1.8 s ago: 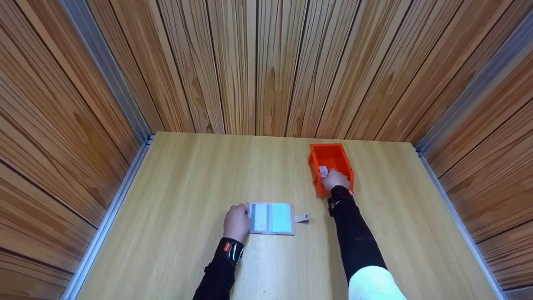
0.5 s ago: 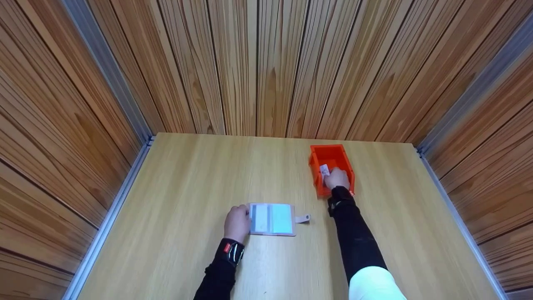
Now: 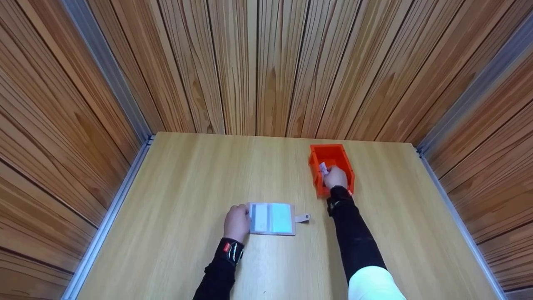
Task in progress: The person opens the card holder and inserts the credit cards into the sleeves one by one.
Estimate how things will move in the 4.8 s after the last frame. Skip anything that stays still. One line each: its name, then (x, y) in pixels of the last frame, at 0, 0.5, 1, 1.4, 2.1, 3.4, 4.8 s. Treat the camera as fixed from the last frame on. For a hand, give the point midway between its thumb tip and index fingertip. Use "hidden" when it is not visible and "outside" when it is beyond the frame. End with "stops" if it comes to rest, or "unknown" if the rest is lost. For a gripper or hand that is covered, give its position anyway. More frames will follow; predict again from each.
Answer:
white patterned credit card: (324, 169) (325, 168) (329, 161) (331, 156) (318, 159) (286, 200) (273, 211)
right hand: (331, 173) (337, 168) (341, 162) (342, 158) (330, 162) (298, 203) (285, 214)

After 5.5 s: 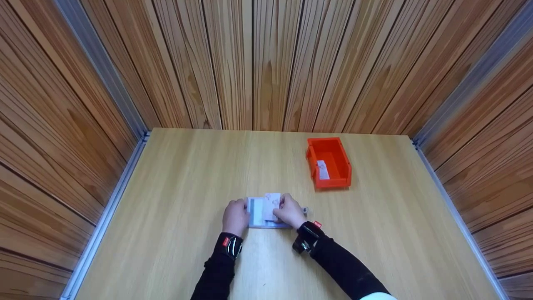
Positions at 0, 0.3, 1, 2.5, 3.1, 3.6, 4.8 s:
white patterned credit card: (272, 207) (271, 209) (267, 211) (258, 211) stops
right hand: (282, 209) (281, 210) (278, 212) (269, 209) (269, 210) (273, 209) (307, 188)

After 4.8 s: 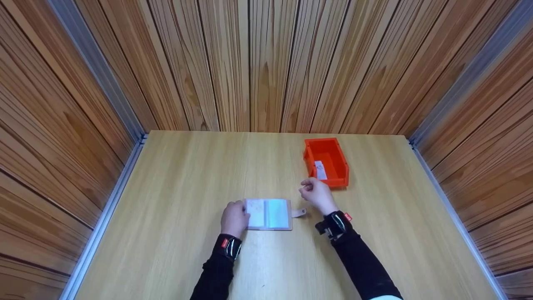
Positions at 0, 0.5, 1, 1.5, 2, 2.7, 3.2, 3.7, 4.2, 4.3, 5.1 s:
right hand: (305, 188) (323, 176) (328, 169) (326, 168) (326, 171) (326, 174) (328, 174) (327, 175) (328, 173) (328, 173) (328, 168)

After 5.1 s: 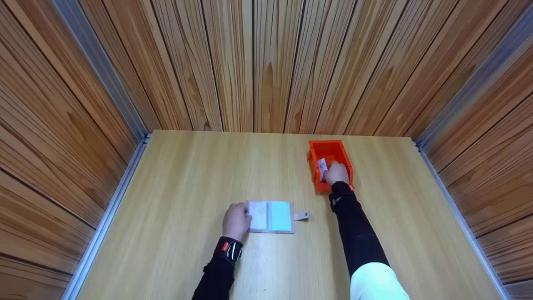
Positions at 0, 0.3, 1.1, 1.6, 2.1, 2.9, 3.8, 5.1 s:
white patterned credit card: (322, 167) (322, 167) (322, 165) (325, 162) (332, 156) (324, 155) (303, 177) (276, 198)
left hand: (253, 215) (253, 215) (253, 216) (253, 215) (253, 215) (253, 214) (257, 205) (272, 196)
right hand: (332, 170) (331, 170) (331, 169) (337, 164) (345, 158) (336, 159) (315, 181) (289, 203)

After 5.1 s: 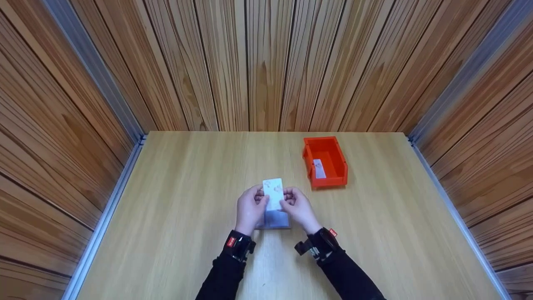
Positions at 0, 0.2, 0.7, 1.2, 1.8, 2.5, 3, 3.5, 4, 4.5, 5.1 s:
white patterned credit card: (273, 194) (273, 195) (272, 196) (267, 199) (263, 204) (260, 209) (260, 211) (261, 211) (262, 211) (264, 211) (269, 211)
left hand: (269, 192) (269, 193) (268, 193) (263, 196) (260, 201) (257, 205) (257, 208) (258, 208) (259, 207) (262, 208) (266, 210)
right hand: (286, 199) (285, 199) (285, 201) (289, 199) (291, 205) stops

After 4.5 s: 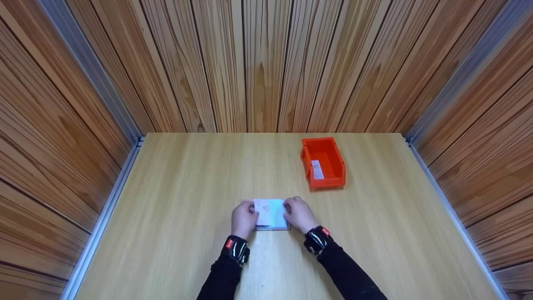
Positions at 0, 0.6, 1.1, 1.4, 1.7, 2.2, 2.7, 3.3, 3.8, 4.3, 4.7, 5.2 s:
white patterned credit card: (262, 212) (267, 213) (272, 213) stops
left hand: (260, 210) (264, 212) (268, 215) (270, 216) (269, 217) (269, 213) (259, 207) (250, 209) (248, 212) stops

